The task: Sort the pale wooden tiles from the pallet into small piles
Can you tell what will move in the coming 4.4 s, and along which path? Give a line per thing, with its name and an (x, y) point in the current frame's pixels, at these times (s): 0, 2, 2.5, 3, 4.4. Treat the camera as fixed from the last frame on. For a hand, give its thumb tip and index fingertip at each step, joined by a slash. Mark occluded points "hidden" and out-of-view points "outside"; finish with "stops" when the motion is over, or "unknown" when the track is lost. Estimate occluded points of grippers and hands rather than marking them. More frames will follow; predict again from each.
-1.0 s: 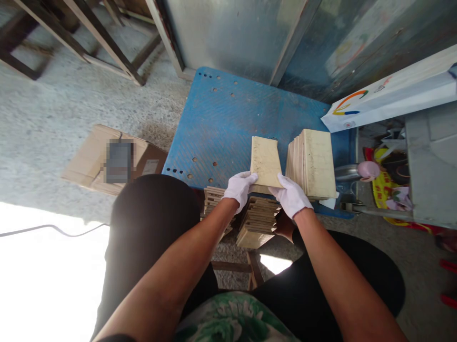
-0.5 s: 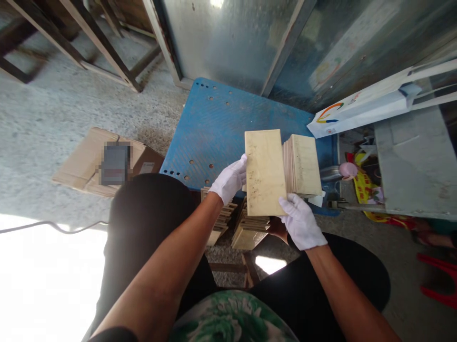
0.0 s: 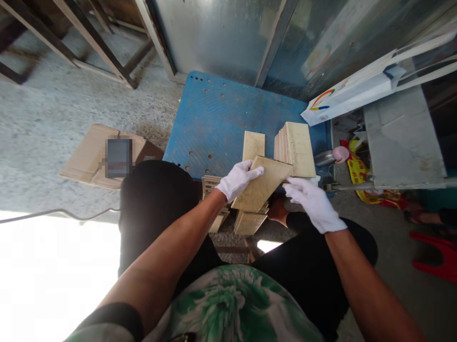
pale wooden tile: (261, 184) (248, 227) stops
pale wooden tile: (253, 147) (253, 147) (252, 148) (252, 148) (269, 201)
left hand: (267, 170)/(265, 170) (250, 180)/(251, 172) (250, 179)/(249, 171) (247, 166)/(244, 165) (276, 184)/(273, 186)
right hand: (286, 187)/(287, 180) (265, 181)/(265, 177) (260, 177)/(259, 178) (260, 169)/(261, 171) (299, 183)/(298, 177)

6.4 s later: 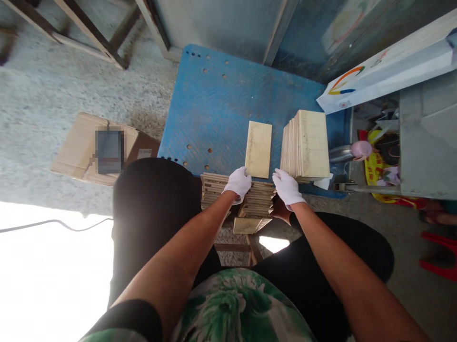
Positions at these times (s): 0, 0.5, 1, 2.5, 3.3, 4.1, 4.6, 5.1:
pale wooden tile: (258, 149) (257, 147) (258, 147) (266, 157) (274, 236) (236, 258) (233, 242) (236, 238)
left hand: (252, 177)/(253, 172) (253, 175)/(252, 167) (252, 175)/(252, 168) (249, 143)/(252, 147) (283, 248)/(274, 229) (248, 239)/(251, 228) (242, 231)/(243, 228) (251, 228)/(248, 216)
right hand: (275, 176)/(275, 170) (263, 174)/(264, 175) unknown

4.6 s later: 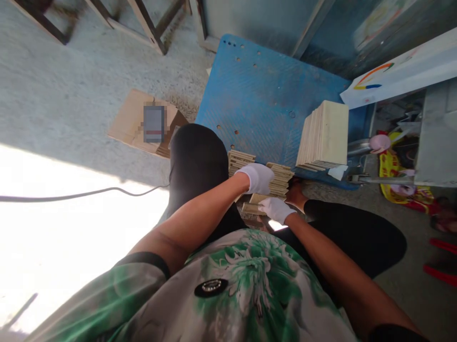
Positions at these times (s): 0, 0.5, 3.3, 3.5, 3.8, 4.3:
pale wooden tile: (256, 204) (256, 204) (260, 213) stops
left hand: (266, 194)/(267, 191) (273, 193)/(269, 186) (262, 212)/(258, 205) (257, 210)/(257, 206) (256, 205)/(255, 202) (258, 208)/(258, 203)

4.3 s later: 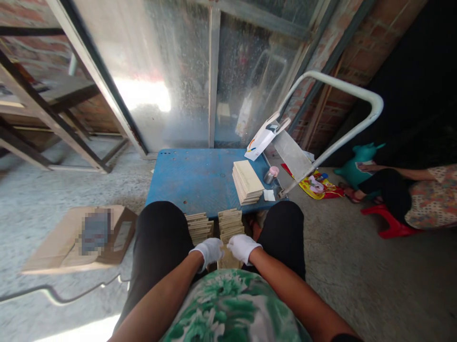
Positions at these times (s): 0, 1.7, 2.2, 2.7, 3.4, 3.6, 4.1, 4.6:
pale wooden tile: (248, 177) (248, 177) (249, 175) (252, 184) (254, 189) (254, 191) (245, 187) (260, 194)
right hand: (228, 247)/(230, 250) (261, 185)/(262, 192) (260, 187)/(261, 192) (260, 194)/(266, 200) (258, 190)/(261, 198) (255, 191)/(257, 198) (253, 195)/(254, 201) (261, 179)/(259, 180)

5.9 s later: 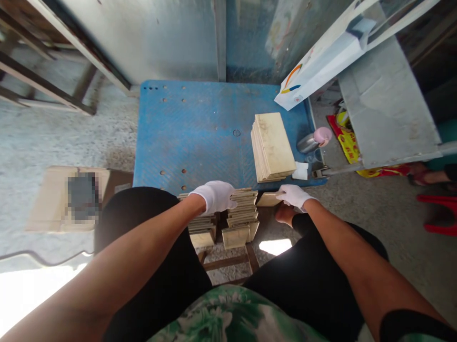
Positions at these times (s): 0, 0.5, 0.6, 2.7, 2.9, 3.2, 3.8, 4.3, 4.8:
pale wooden tile: (269, 199) (267, 198) (267, 198) (278, 195) hidden hidden hidden hidden hidden
pale wooden tile: (276, 143) (276, 143) (276, 143) (275, 148) (284, 169) (283, 171) (284, 175) (274, 166) (285, 184)
right hand: (277, 198)/(278, 197) (273, 196)/(275, 195) (274, 196)/(275, 196) (287, 171)/(292, 181) (289, 181)/(299, 198) (292, 167)/(292, 179) (293, 164)/(287, 175) (296, 162)/(286, 170) (318, 150)/(308, 159)

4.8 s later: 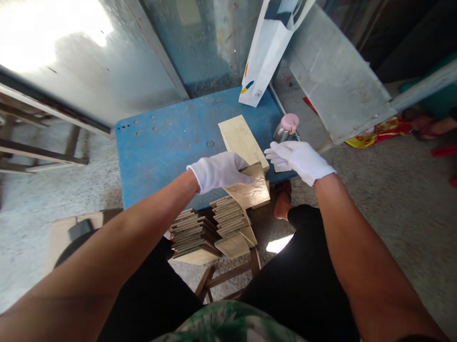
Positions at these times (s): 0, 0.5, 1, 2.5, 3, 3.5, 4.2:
pale wooden tile: (249, 187) (270, 193) (271, 193) hidden hidden hidden hidden
pale wooden tile: (242, 142) (242, 142) (242, 142) (262, 174) (260, 178) (253, 177) (267, 190)
left hand: (251, 183)/(249, 182) (272, 199)/(267, 197) (272, 196)/(268, 194) (273, 210)/(251, 195) (241, 161)/(232, 144) unknown
right hand: (268, 145)/(266, 156) (277, 128)/(271, 144) (275, 120)/(266, 137) (267, 174)/(280, 185) unknown

